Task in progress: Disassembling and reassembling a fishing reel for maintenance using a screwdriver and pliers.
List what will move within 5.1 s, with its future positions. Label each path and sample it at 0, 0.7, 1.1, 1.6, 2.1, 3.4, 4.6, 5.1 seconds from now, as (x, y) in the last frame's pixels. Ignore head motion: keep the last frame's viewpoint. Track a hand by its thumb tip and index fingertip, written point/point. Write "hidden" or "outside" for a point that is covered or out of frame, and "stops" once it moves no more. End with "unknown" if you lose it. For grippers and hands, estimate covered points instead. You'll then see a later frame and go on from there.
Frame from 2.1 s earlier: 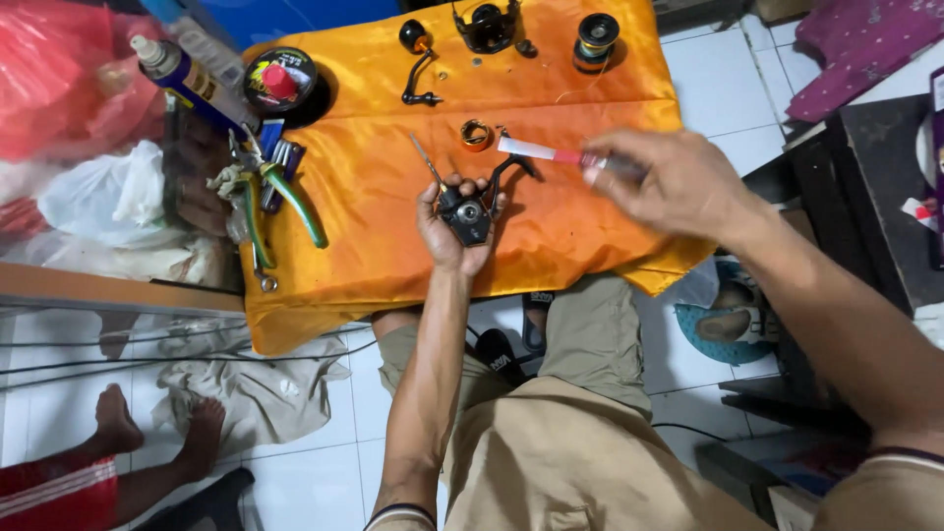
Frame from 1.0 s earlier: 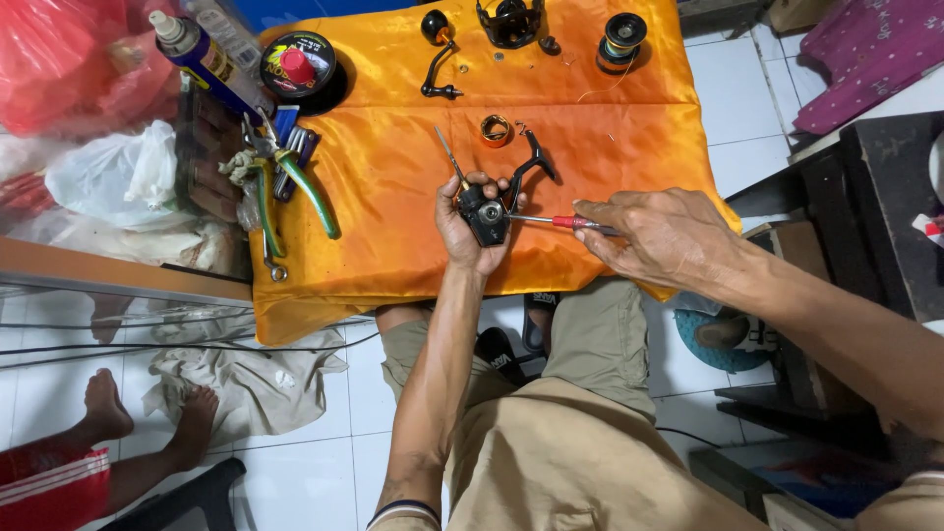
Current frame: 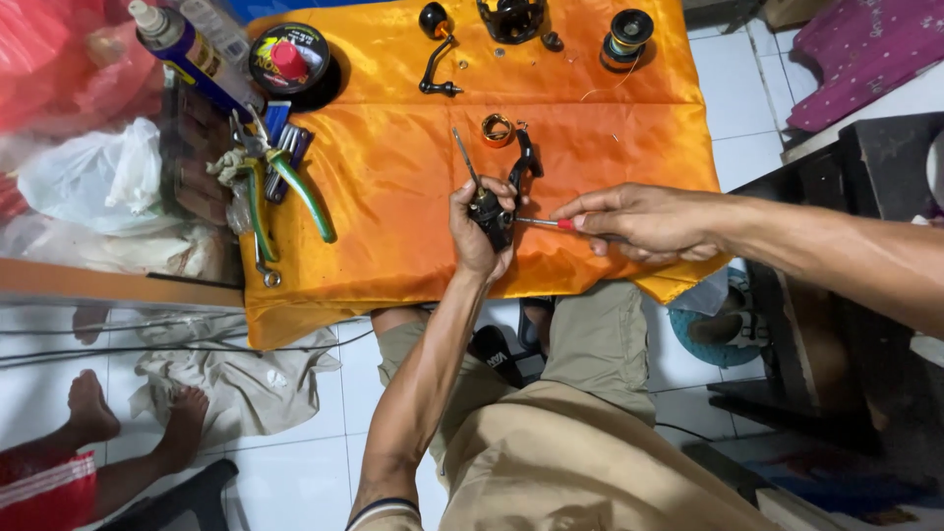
red-handled screwdriver: (568, 224) (560, 211) (557, 206) (547, 207) (542, 205) (545, 202) (550, 201) (552, 230)
left hand: (467, 183)/(504, 191) (455, 180)/(489, 184) (453, 179)/(488, 181) (450, 180)/(485, 179) (448, 182)/(482, 180) stops
right hand: (582, 225)/(559, 223) (573, 222)/(581, 213) (570, 212)/(585, 199) (553, 214)/(583, 189) (562, 217)/(576, 181) (561, 221)/(595, 184) (566, 211)/(591, 186) (568, 242)/(593, 219)

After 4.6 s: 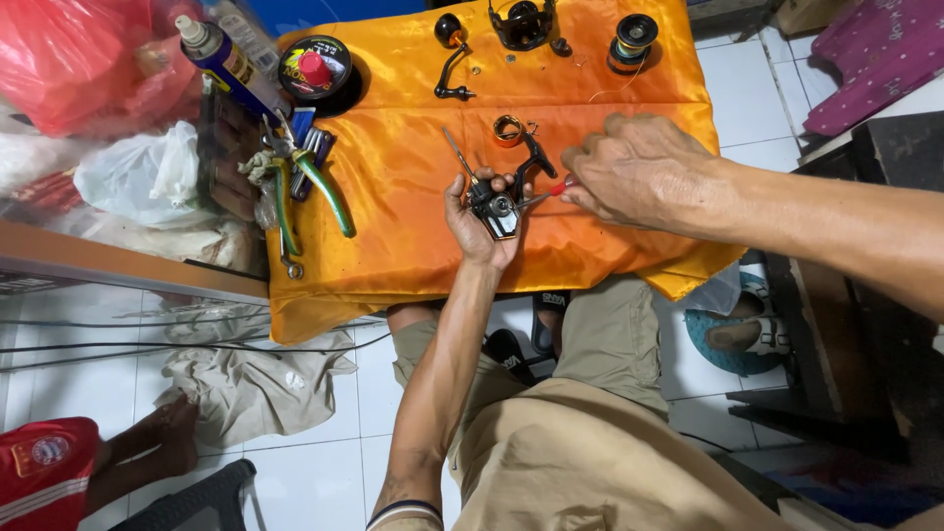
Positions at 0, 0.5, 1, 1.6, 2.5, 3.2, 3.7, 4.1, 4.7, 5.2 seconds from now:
red-handled screwdriver: (558, 189) (559, 216) stops
right hand: (573, 198)/(598, 175) (575, 226)/(599, 205) (573, 227)/(599, 210) (562, 230)/(570, 228) (564, 235)/(590, 218) (568, 234)/(582, 210) (551, 235)/(591, 210) (557, 235)/(591, 208) (570, 231)/(593, 203) (562, 228)/(593, 202)

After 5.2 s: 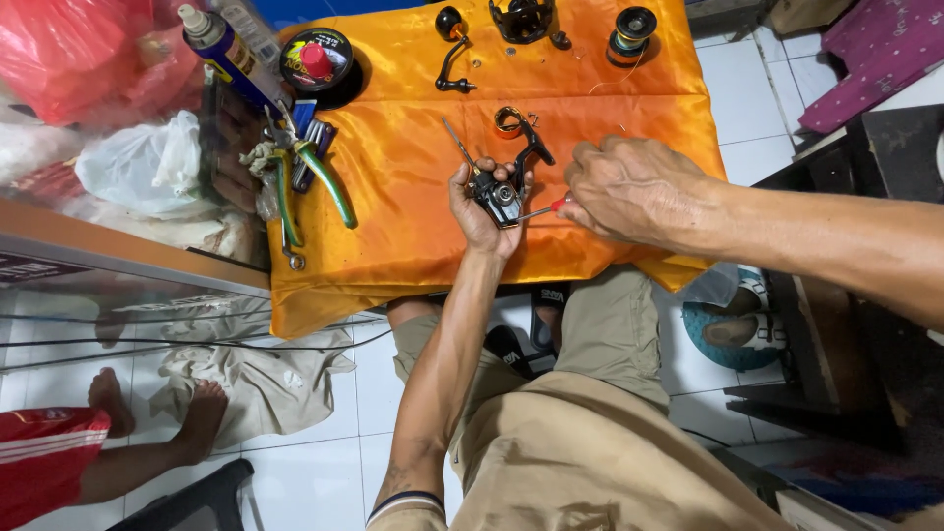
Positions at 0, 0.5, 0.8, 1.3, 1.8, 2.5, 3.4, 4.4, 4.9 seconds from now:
red-handled screwdriver: (559, 205) (560, 207) (561, 205) (562, 203) (578, 195) (530, 197) (538, 190) (514, 202) (544, 188)
right hand: (565, 213)/(595, 187) (575, 214)/(588, 183) (579, 210)/(586, 183) (577, 216)/(590, 183) (604, 198)/(608, 176) (519, 227)/(525, 218) (524, 218)/(526, 220) (526, 209)/(525, 190) (545, 206)/(549, 177)

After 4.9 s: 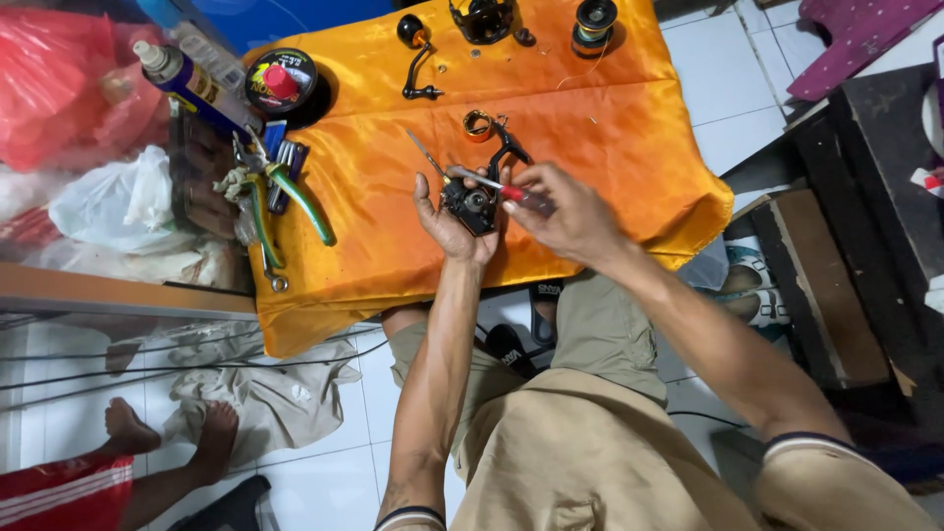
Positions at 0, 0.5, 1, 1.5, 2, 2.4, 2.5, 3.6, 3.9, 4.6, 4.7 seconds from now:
red-handled screwdriver: (512, 193) (563, 200) (552, 197) (542, 191) (515, 191) (521, 189) (523, 190) (484, 193) (510, 182) (495, 198) (494, 199)
right hand: (515, 212)/(516, 182) (568, 209)/(568, 190) (566, 206)/(567, 188) (546, 199)/(582, 195) (520, 196)/(558, 158) (534, 198)/(562, 168) (539, 204)/(559, 163) (490, 215)/(494, 195) (488, 210)/(492, 197) (498, 199)/(499, 188) (496, 201)/(498, 190)

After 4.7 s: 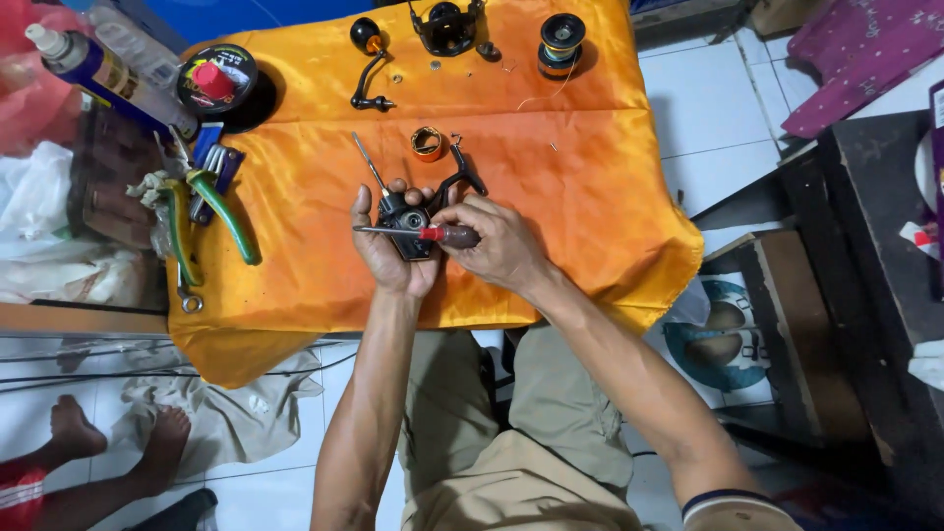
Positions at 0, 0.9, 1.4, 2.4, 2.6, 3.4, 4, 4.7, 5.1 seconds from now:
left hand: (361, 190)/(400, 183) (376, 184)/(414, 187) (375, 184)/(416, 186) (377, 188)/(419, 189) stops
right hand: (431, 236)/(434, 224) (436, 244)/(441, 234) (446, 247)/(445, 233) (454, 244)/(456, 236) (456, 245)/(454, 235) (452, 247)/(454, 236) (453, 247)/(454, 237) (446, 249)/(456, 233) (445, 248)/(454, 236)

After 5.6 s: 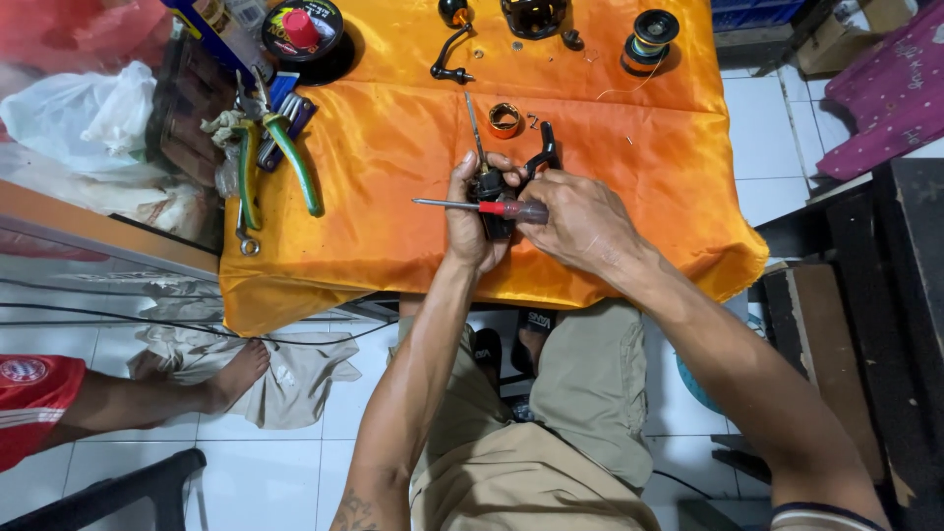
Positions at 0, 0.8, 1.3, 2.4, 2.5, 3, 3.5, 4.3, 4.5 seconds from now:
red-handled screwdriver: (490, 208) (491, 205) (489, 208) (523, 178) (517, 183) (516, 200) (517, 192) stops
left hand: (467, 153)/(508, 161) (467, 154)/(507, 160) (467, 155)/(506, 163) (452, 152)/(483, 146) stops
right hand: (522, 219)/(529, 213) (524, 217)/(530, 213) (523, 223)/(529, 212) (503, 202)/(510, 192) (504, 199)/(511, 190) (510, 205)/(511, 191) (513, 198)/(516, 186) stops

